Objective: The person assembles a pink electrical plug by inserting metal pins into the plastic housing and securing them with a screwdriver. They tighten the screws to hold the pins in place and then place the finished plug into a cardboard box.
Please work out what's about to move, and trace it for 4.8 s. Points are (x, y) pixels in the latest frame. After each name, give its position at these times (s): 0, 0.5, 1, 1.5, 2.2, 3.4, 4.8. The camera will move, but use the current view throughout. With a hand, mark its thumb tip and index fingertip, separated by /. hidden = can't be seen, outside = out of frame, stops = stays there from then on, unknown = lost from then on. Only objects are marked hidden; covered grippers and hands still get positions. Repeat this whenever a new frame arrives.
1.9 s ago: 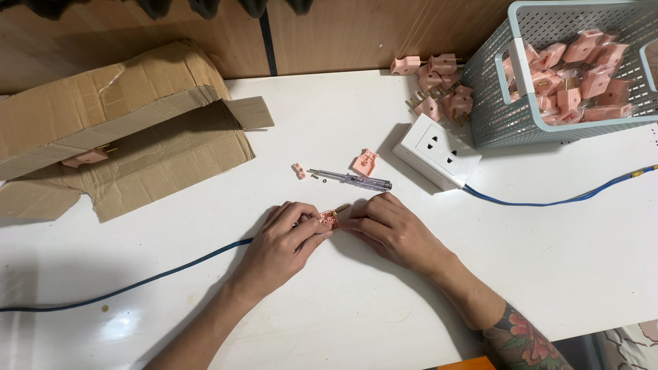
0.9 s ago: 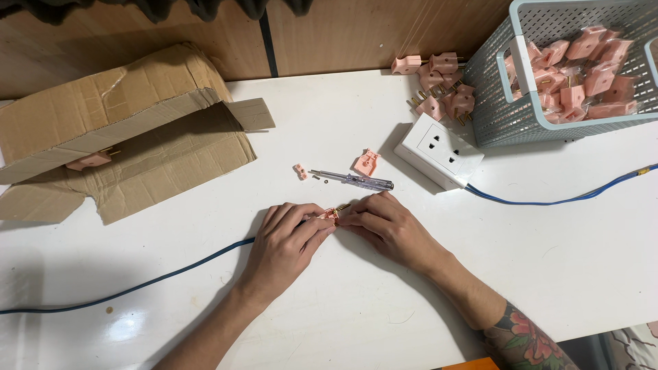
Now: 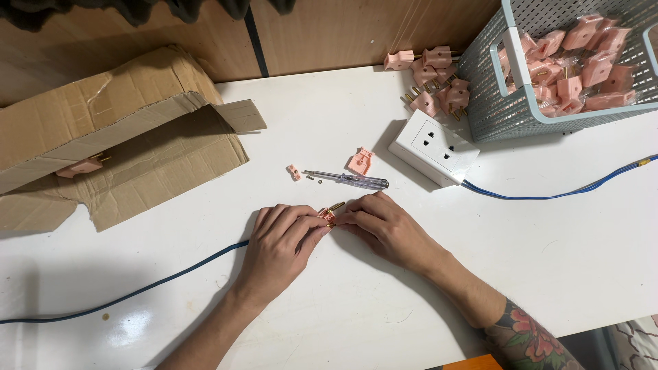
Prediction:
left hand: (324, 226)/(323, 226) (337, 235)/(332, 216) (321, 227)/(328, 218) (322, 227)/(327, 224) stops
right hand: (340, 226)/(338, 223) (340, 222)/(336, 216) (342, 222)/(337, 217) (347, 220)/(342, 218) (347, 219)/(343, 219) (343, 219)/(342, 218) (346, 216)/(339, 209)

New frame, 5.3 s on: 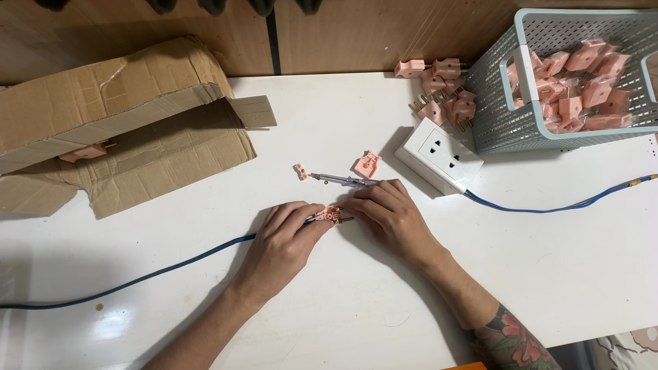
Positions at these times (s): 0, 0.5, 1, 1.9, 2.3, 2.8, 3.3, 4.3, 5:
clear-handled screwdriver: (352, 181) (352, 181) (352, 181) (353, 180) (365, 181) (384, 209) (381, 223) (349, 216) (345, 218)
left hand: (324, 224)/(327, 227) (323, 226)/(328, 226) (329, 226)/(334, 220) (322, 227)/(329, 225) (329, 229)/(331, 225) (333, 228)/(330, 225) (333, 225)/(330, 222) (335, 226)/(326, 216) (330, 226)/(325, 212)
right hand: (348, 208)/(346, 206) (349, 208)/(342, 210) (355, 208)/(344, 207) (372, 190)/(368, 172) (377, 196)/(380, 183) (416, 223)/(406, 216) (396, 234)/(389, 215) (353, 229)/(347, 218) (356, 226)/(352, 219)

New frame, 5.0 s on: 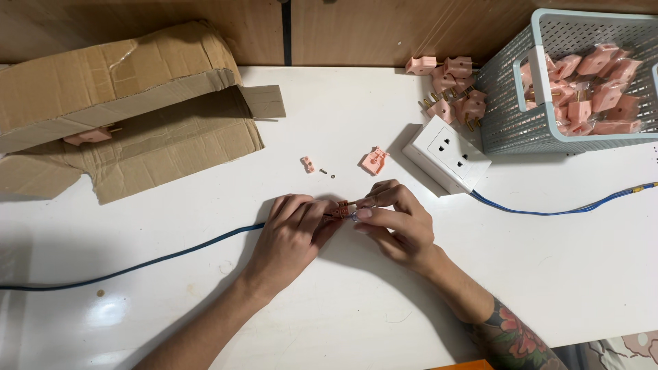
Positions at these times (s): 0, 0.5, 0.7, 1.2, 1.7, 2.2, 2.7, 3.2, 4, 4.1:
clear-handled screwdriver: (353, 213) (353, 215) (352, 217) (353, 213) (349, 214) (357, 216) (359, 215) (405, 155) (394, 161) (394, 161)
left hand: (336, 222)/(332, 206) (337, 221)/(339, 204) (338, 222)/(340, 205) (339, 221)/(341, 203) (336, 221)/(338, 202) (342, 221)/(341, 204) (340, 220)/(339, 204) (338, 219)/(340, 200) (333, 219)/(339, 218) (332, 217)/(337, 218)
right hand: (363, 222)/(360, 214) (370, 229)/(356, 215) (354, 233)/(354, 220) (362, 229)/(354, 214) (365, 222)/(351, 218) (364, 220)/(359, 205) (366, 222)/(367, 211) (408, 169)/(411, 165) (359, 212)/(352, 212) (359, 210)/(352, 211)

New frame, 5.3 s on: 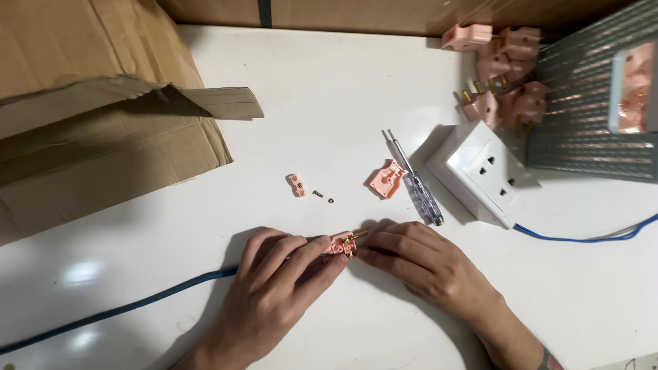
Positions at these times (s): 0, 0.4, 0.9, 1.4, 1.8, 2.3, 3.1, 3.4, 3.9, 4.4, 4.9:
open pink plug body with brass pins: (342, 246) (342, 244) (343, 250) (346, 250) (336, 244) (333, 244) (343, 249) (344, 255) (346, 266) (337, 253) (344, 251)
small pink clamp piece with screw: (297, 185) (297, 185) (297, 185) (297, 185) (297, 185) (297, 185) (297, 185) (297, 185) (301, 182) (351, 252) (350, 245)
left hand: (325, 260)/(336, 256) (325, 259)/(335, 257) (339, 260)/(337, 260) (333, 259)/(337, 252) (319, 262)/(331, 244) (321, 250)/(322, 250) (317, 258)/(323, 261) (321, 264)/(326, 261) (337, 278)/(331, 262) (343, 271)/(334, 235) (343, 261)/(344, 234)
right hand: (386, 268)/(361, 251) (390, 266)/(365, 249) (388, 273)/(366, 254) (374, 266)/(372, 261) (352, 255)/(350, 231) (346, 254)/(341, 231) (350, 263)/(351, 241) (360, 264)/(353, 232) (306, 194)/(297, 175) (361, 271)/(351, 241) (359, 262)/(356, 242)

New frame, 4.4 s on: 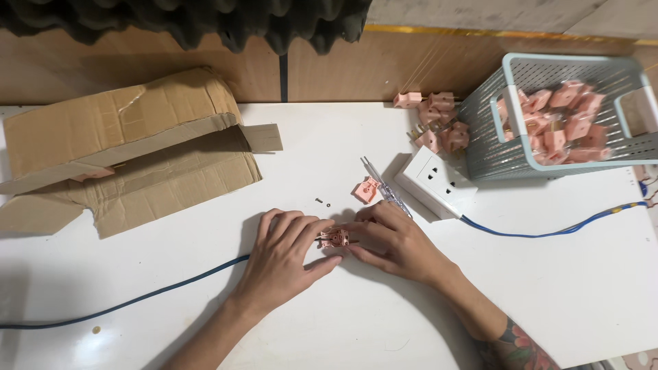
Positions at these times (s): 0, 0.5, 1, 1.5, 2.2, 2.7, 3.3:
clear-handled screwdriver: (388, 190) (388, 190) (388, 190) (388, 190) (401, 197) (384, 229) (375, 228)
left hand: (340, 255)/(331, 225) (338, 245)/(337, 225) (349, 247)/(344, 220) (349, 244)/(342, 236) (347, 246)/(347, 232) (351, 248)/(341, 238) (345, 244)/(337, 236)
right hand: (351, 249)/(342, 229) (351, 248)/(347, 233) (355, 249)/(344, 226) (359, 246)/(351, 238) (407, 208)/(413, 197) (392, 230)/(383, 210) (385, 236)/(395, 218)

